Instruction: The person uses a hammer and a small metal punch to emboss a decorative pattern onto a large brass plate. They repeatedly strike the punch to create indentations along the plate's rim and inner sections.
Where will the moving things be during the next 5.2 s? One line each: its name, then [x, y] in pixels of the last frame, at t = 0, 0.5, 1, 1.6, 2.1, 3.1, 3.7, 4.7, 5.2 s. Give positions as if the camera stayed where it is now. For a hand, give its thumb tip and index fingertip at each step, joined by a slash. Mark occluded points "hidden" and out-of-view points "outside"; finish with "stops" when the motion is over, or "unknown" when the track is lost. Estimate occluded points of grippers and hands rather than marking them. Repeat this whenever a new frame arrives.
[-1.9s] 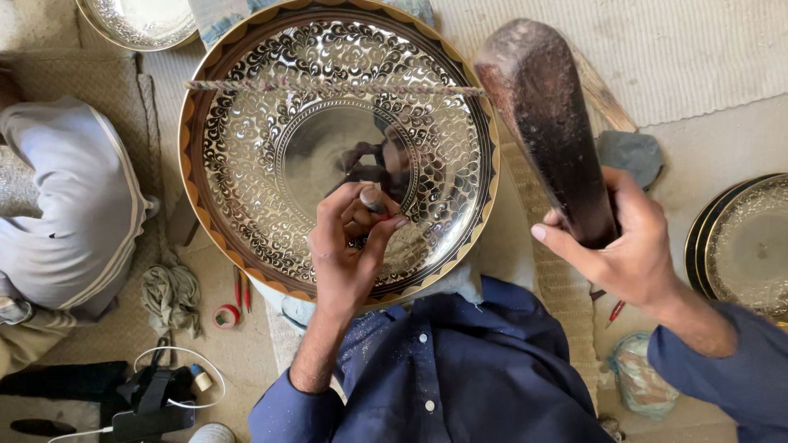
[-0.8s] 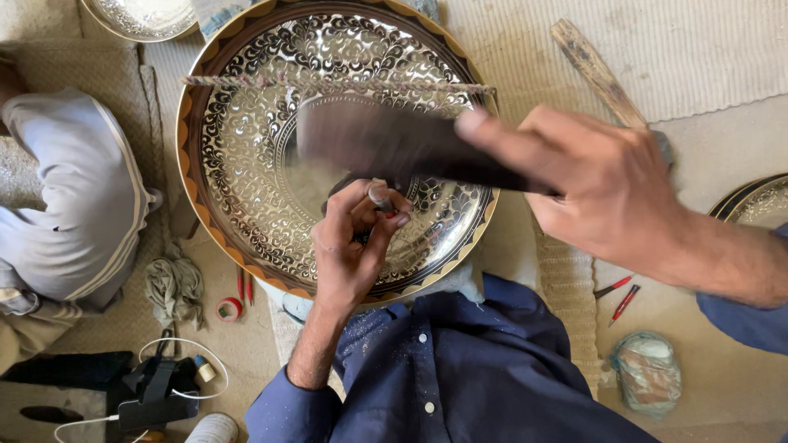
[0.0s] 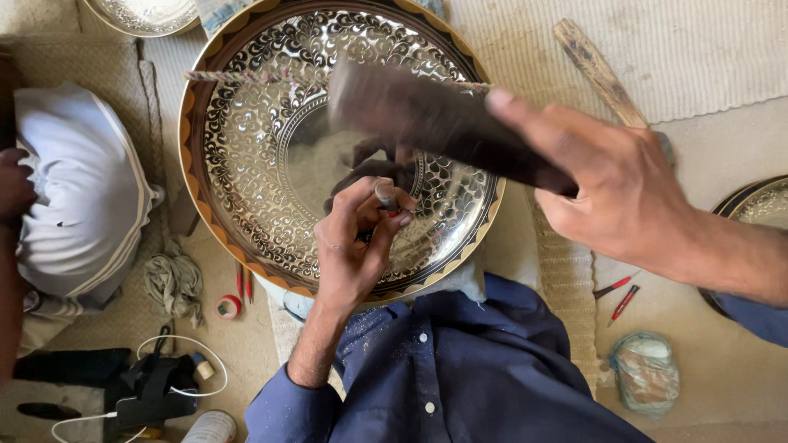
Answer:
dark wooden mallet stick: [480, 138] [504, 164] [515, 96] [503, 181] [474, 158] [479, 160] [473, 157] [504, 178] [463, 151]
small metal punch with red band: [389, 201] [389, 205] [379, 202] [387, 204] [394, 206] [398, 210] [383, 208] [381, 222] [379, 214]
left hand: [400, 213]/[379, 183] [398, 215]/[380, 182] [390, 213]/[372, 184] [400, 216]/[383, 198] [400, 217]/[390, 197] [399, 223]/[396, 201] [392, 220]/[382, 190] [390, 229]/[376, 208] [389, 230]/[374, 206]
right hand: [533, 162]/[478, 126] [566, 170]/[485, 114] [545, 164]/[530, 63] [528, 168]/[484, 148] [536, 183]/[497, 128] [542, 180]/[507, 129] [551, 166]/[483, 135] [535, 174]/[467, 142] [533, 176]/[470, 136]

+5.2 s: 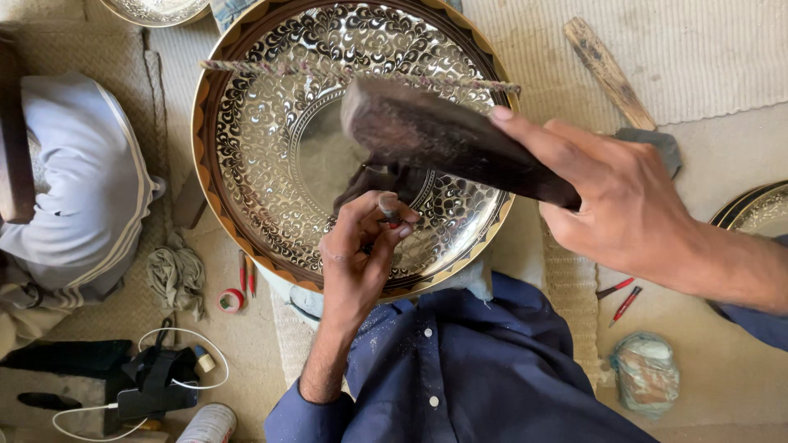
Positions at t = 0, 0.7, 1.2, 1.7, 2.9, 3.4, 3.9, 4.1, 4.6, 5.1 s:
dark wooden mallet stick: [480, 150] [525, 177] [488, 155] [514, 174] [457, 157] [513, 175] [463, 160] [463, 162] [491, 162] [543, 166]
small metal punch with red band: [392, 210] [393, 220] [380, 213] [365, 214] [375, 223] [382, 231] [377, 224] [376, 225] [372, 225] [339, 240]
left hand: [400, 227]/[387, 202] [399, 226]/[386, 197] [391, 225]/[382, 200] [394, 228]/[360, 194] [396, 237]/[369, 205] [396, 237]/[370, 203] [393, 237]/[369, 203] [392, 238]/[369, 206] [389, 239]/[363, 211] [368, 243]/[339, 220]
right hand: [549, 177]/[491, 135] [566, 177]/[488, 135] [557, 182]/[506, 120] [571, 173]/[473, 142] [537, 174]/[449, 124] [546, 176]/[440, 141] [532, 179]/[443, 120] [528, 177]/[440, 127] [529, 164]/[428, 123] [526, 212]/[550, 178]

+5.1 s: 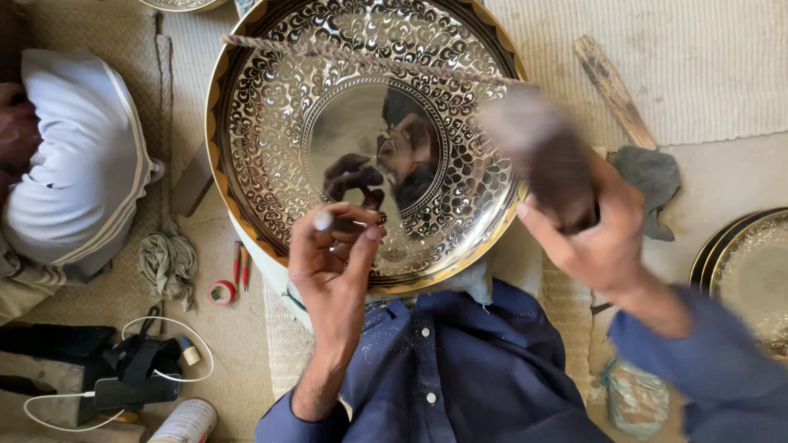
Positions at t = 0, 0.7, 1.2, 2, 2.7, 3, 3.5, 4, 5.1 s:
dark wooden mallet stick: [548, 162] [624, 158] [562, 134] [548, 186] [532, 145] [553, 185] [540, 129] [513, 136] [506, 135]
small metal punch with red band: [342, 225] [429, 213] [437, 212] [429, 218] [431, 210] [432, 217] [417, 208] [427, 208] [421, 204]
left hand: [371, 230]/[344, 205] [436, 240]/[432, 188] [438, 241]/[440, 191] [436, 230]/[427, 188] [439, 230]/[432, 187] [439, 230]/[432, 187] [437, 225]/[412, 190] [443, 229]/[423, 190] [437, 221]/[418, 186]
right hand: [529, 208]/[555, 173] [590, 242]/[663, 167] [582, 213]/[580, 127] [581, 204]/[528, 132] [583, 203]/[551, 114] [597, 207]/[540, 132] [568, 179]/[590, 83] [569, 183]/[526, 93] [586, 183]/[516, 102]

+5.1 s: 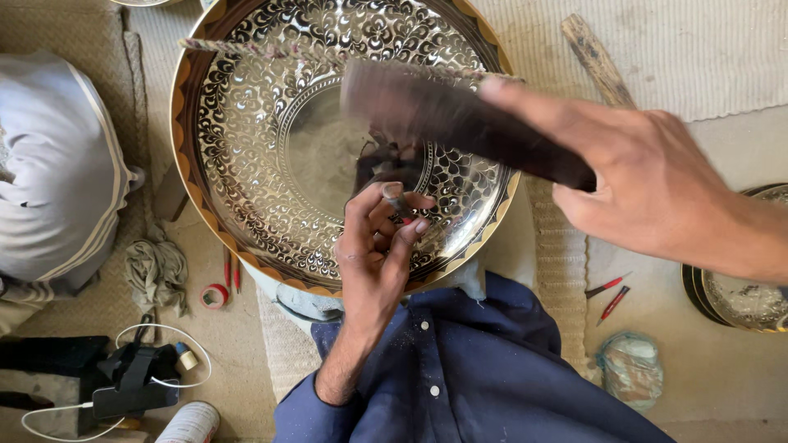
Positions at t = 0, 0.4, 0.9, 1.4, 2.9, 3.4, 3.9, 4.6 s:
dark wooden mallet stick: [486, 129] [481, 130] [543, 164] [487, 149] [495, 138] [519, 171] [565, 61] [533, 163]
left hand: [418, 222]/[395, 187] [417, 221]/[396, 185] [417, 222]/[395, 194] [412, 226]/[389, 192] [411, 229]/[397, 196] [407, 230]/[390, 199] [404, 226]/[391, 193] [402, 224]/[379, 191]
right hand: [572, 177]/[494, 94] [572, 171]/[492, 93] [576, 176]/[485, 125] [560, 181]/[482, 126] [580, 180]/[497, 112] [568, 174]/[493, 118] [573, 146]/[608, 9] [569, 176]/[476, 115]

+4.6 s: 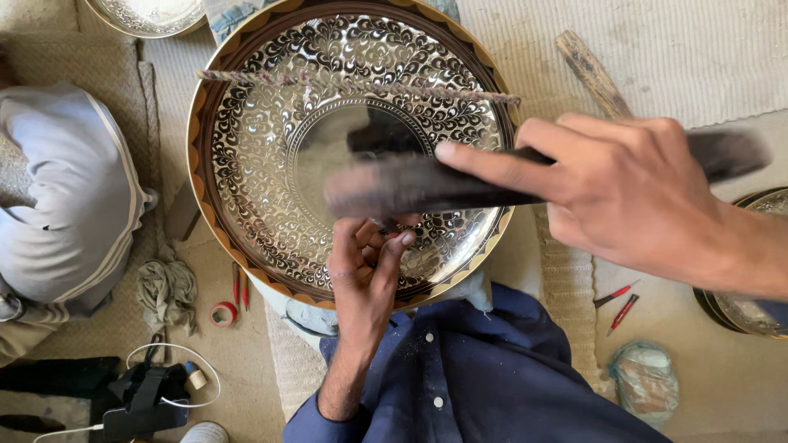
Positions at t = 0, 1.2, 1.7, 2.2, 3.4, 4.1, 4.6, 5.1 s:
dark wooden mallet stick: [523, 175] [483, 162] [530, 161] [644, 261] [573, 269] [614, 256] [574, 268] [594, 258]
small metal punch with red band: [389, 228] [394, 217] [335, 221] [471, 255] [473, 259] [471, 265] [468, 266] [460, 226]
left hand: [401, 235]/[378, 204] [405, 234]/[390, 198] [370, 233]/[336, 201] [453, 276]/[497, 247] [452, 282]/[499, 256] [451, 288]/[496, 260] [451, 288]/[495, 263] [455, 242]/[492, 220]
right hand: [558, 185]/[467, 132] [568, 188]/[490, 112] [562, 205]/[566, 129] [566, 290]/[609, 262] [592, 301]/[638, 270] [599, 300]/[636, 237] [615, 297]/[631, 245] [586, 286]/[617, 237]

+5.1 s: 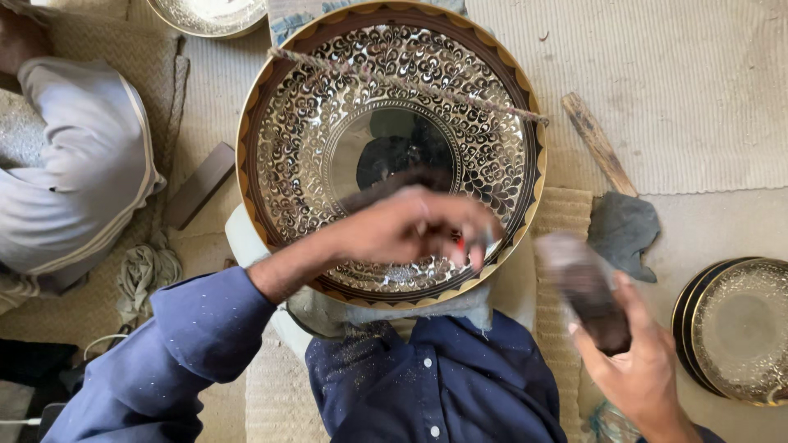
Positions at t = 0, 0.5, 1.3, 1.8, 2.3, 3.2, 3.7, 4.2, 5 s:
dark wooden mallet stick: [589, 298] [579, 258] [695, 248] [615, 156] [535, 209] [538, 197] [605, 264] [662, 250] [706, 100]
small metal punch with red band: [474, 241] [441, 182] [439, 216] [444, 210] [434, 220] [437, 212] [454, 161] [447, 158] [449, 170]
left hand: [467, 257]/[507, 237] [441, 213]/[452, 165] [437, 236]/[446, 192] [441, 233]/[446, 188] [441, 234]/[442, 188] [442, 226]/[446, 184] [452, 193]/[459, 138] [460, 183]/[449, 134] [456, 187]/[443, 144]
right hand: [578, 326]/[611, 279] [513, 297]/[542, 276] [614, 270]/[651, 266] [583, 231]/[622, 157] [596, 237]/[550, 172] [572, 244]/[574, 173] [516, 289]/[562, 260] [571, 297]/[618, 273] [606, 181]/[650, 106]

